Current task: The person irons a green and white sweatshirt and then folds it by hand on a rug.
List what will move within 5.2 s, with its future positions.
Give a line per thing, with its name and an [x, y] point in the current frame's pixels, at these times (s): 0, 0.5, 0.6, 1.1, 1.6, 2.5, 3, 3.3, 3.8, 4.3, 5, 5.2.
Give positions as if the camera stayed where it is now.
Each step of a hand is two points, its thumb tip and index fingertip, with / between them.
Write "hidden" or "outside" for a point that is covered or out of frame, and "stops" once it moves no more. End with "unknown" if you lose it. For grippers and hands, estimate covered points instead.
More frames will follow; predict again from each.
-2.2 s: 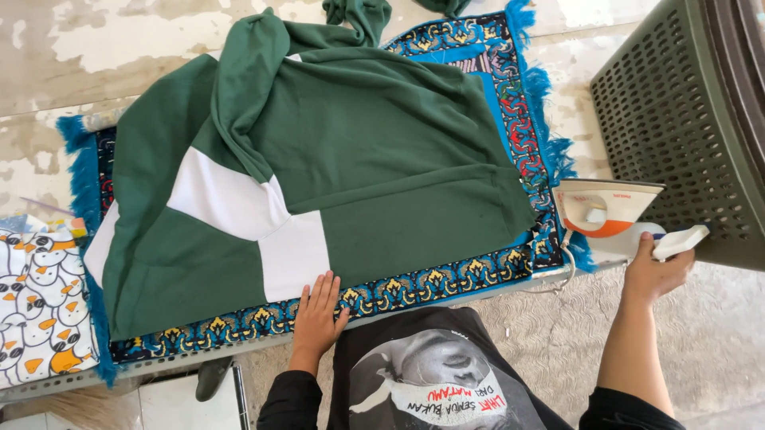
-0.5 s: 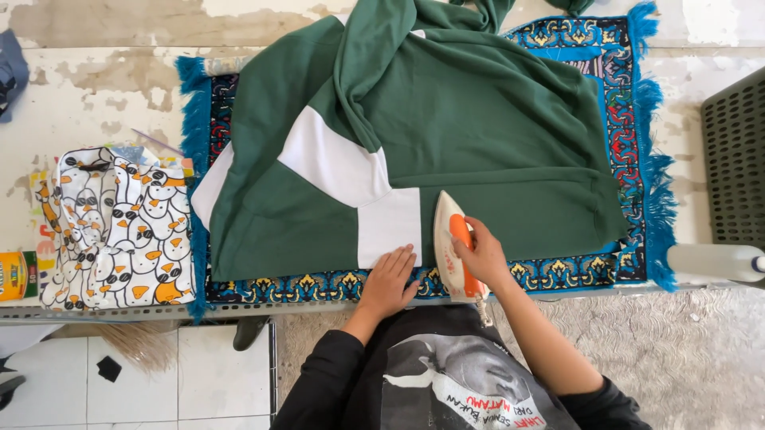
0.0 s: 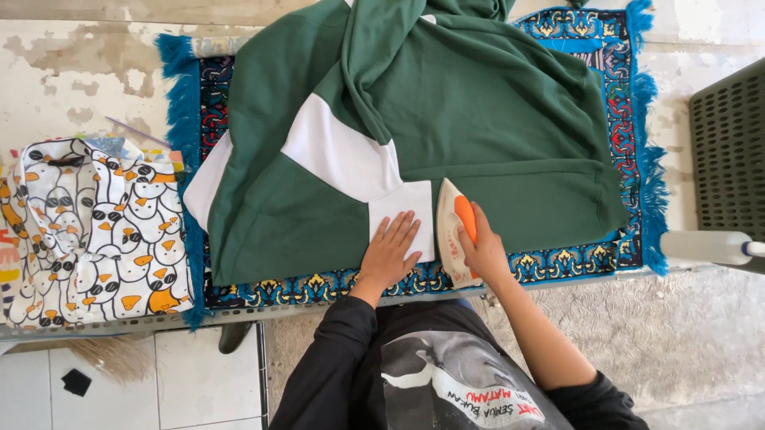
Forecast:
orange and white iron: [459, 233] [455, 238] [454, 225] [456, 246] [455, 215] [483, 193] [539, 200] [482, 229] [537, 229] [560, 234] [563, 224] [494, 242]
right hand: [461, 229]/[470, 204] [454, 237]/[465, 211] [453, 223]/[464, 197] [458, 253]/[467, 225] [455, 214]/[465, 186] [485, 188]/[496, 164] [548, 193]/[562, 172] [482, 232]/[491, 203] [541, 233]/[553, 233] [566, 238]/[570, 233] [566, 227]/[571, 223] [499, 261]/[504, 242]

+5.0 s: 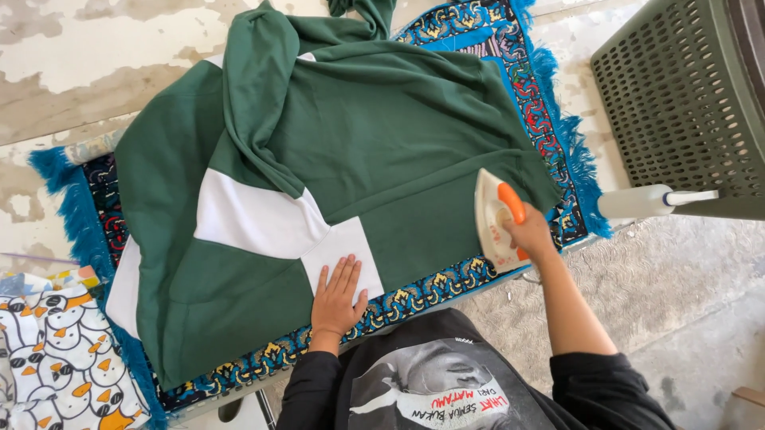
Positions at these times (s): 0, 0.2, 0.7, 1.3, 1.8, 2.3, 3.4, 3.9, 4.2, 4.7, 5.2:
orange and white iron: [501, 220] [440, 256] [493, 227] [416, 258] [483, 228] [416, 263] [399, 249] [415, 250] [484, 221] [483, 234] [488, 222]
right hand: [504, 222]/[509, 216] [448, 275]/[450, 253] [498, 235]/[507, 223] [423, 272]/[426, 254] [490, 234]/[497, 228] [420, 285]/[424, 261] [405, 258]/[410, 244] [421, 257]/[428, 244] [492, 225]/[498, 213] [488, 242]/[491, 232] [495, 232]/[501, 224]

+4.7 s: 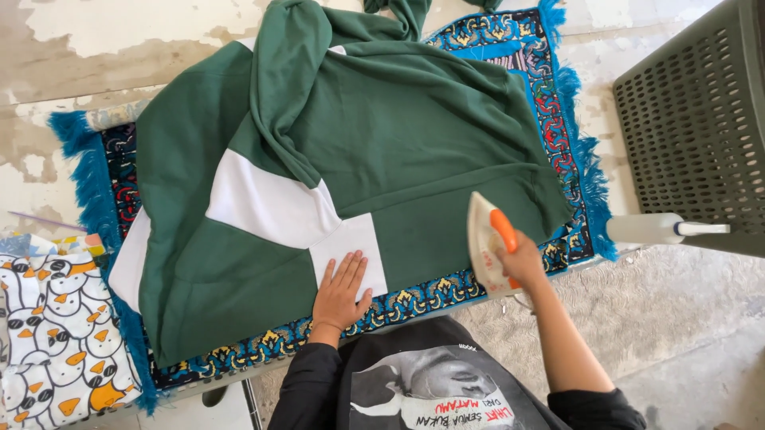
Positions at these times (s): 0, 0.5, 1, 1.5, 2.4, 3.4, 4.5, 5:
orange and white iron: [491, 242] [498, 232] [458, 251] [374, 262] [355, 293] [352, 289] [413, 293] [494, 243]
left hand: [371, 289]/[368, 258] [370, 285]/[370, 257] [322, 326]/[314, 295] [281, 338]/[268, 307] [280, 338]/[268, 309] [279, 339]/[268, 309] [276, 341]/[264, 309] [282, 338]/[263, 306]
right hand: [496, 251]/[500, 242] [504, 243]/[510, 235] [462, 262]/[467, 249] [375, 269]/[388, 260] [354, 308]/[371, 289] [352, 303]/[367, 284] [417, 305]/[426, 287] [505, 243]/[512, 239]

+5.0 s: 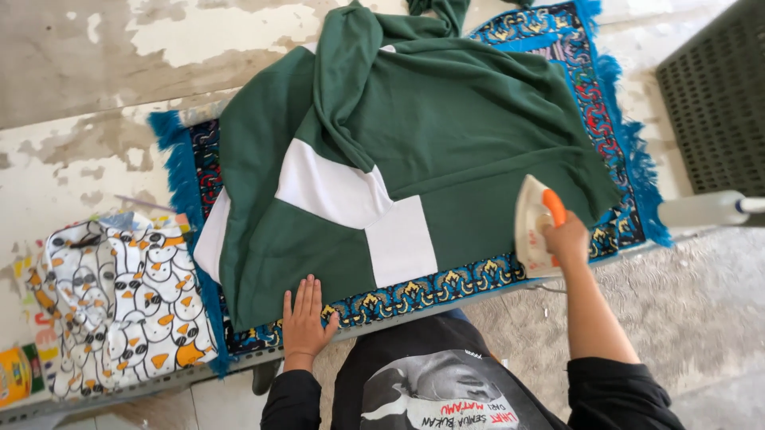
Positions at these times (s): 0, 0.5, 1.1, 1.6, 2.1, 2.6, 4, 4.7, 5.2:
orange and white iron: [538, 226] [502, 240] [319, 277] [353, 269] [313, 272] [311, 288] [329, 296] [307, 325] [359, 290]
green and white sweatshirt: [399, 167] [399, 167] [404, 175] [402, 175] [396, 178] [396, 175] [385, 175] [376, 176] [387, 176]
left hand: [335, 311]/[318, 279] [252, 329]/[227, 333] [258, 322]/[256, 325] [247, 315]/[246, 313] [240, 317]/[244, 316] [244, 315]/[245, 315] [239, 321]/[242, 319] [230, 323]/[234, 322] [243, 315]/[241, 309]
right hand: [549, 225]/[556, 222] [518, 250]/[509, 239] [333, 279]/[323, 264] [366, 276]/[358, 255] [324, 280]/[319, 262] [330, 292]/[321, 276] [340, 311]/[339, 287] [323, 343]/[320, 327] [365, 302]/[369, 284]

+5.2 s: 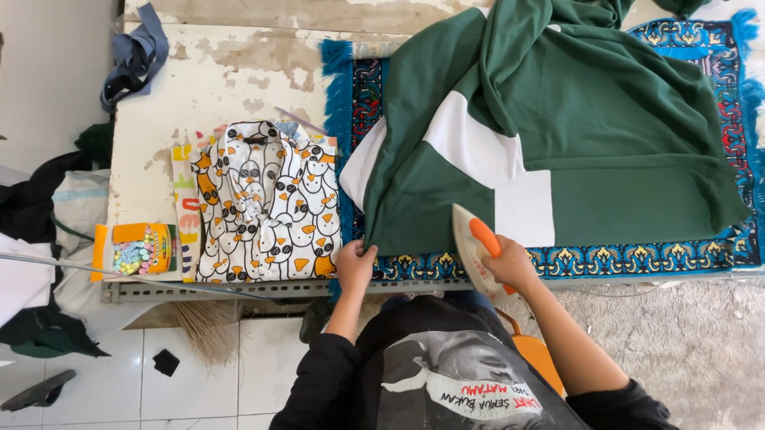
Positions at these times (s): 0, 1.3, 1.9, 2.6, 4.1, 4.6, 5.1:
orange and white iron: [478, 248] [480, 240] [629, 248] outside outside stops
left hand: [373, 245]/[366, 241] [384, 247]/[361, 242] [362, 245]/[354, 244] [569, 282]/[560, 280] [434, 216]/[411, 200] [423, 229]/[397, 217] [420, 226]/[395, 212]
right hand: [486, 260]/[486, 245] [485, 251]/[492, 240] [640, 254]/[651, 248] outside [608, 150]/[598, 144] outside [597, 42]/[612, 25]

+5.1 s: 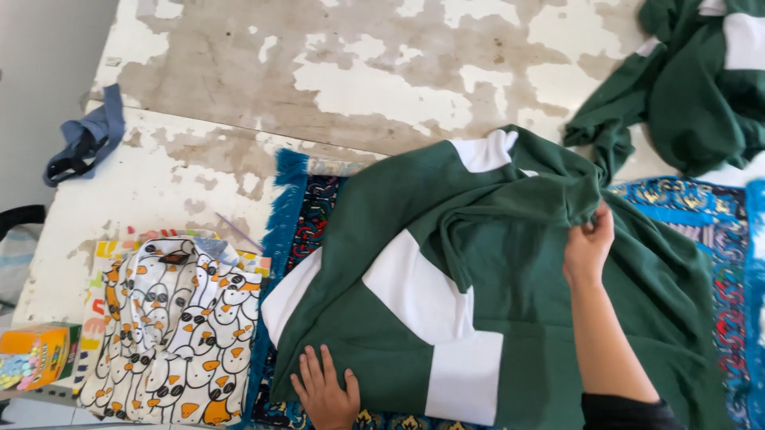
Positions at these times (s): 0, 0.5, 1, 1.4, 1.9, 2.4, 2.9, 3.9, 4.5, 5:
green and white sweatshirt: [490, 293] [492, 288] [509, 308] [508, 302] [508, 300] [505, 295] [506, 293] [509, 298] [501, 288] [508, 295]
left hand: [347, 369]/[323, 347] [350, 379]/[319, 361] outside outside outside outside outside outside outside outside
right hand: [567, 218]/[584, 210] [571, 411]/[583, 393] outside outside outside outside outside outside outside outside

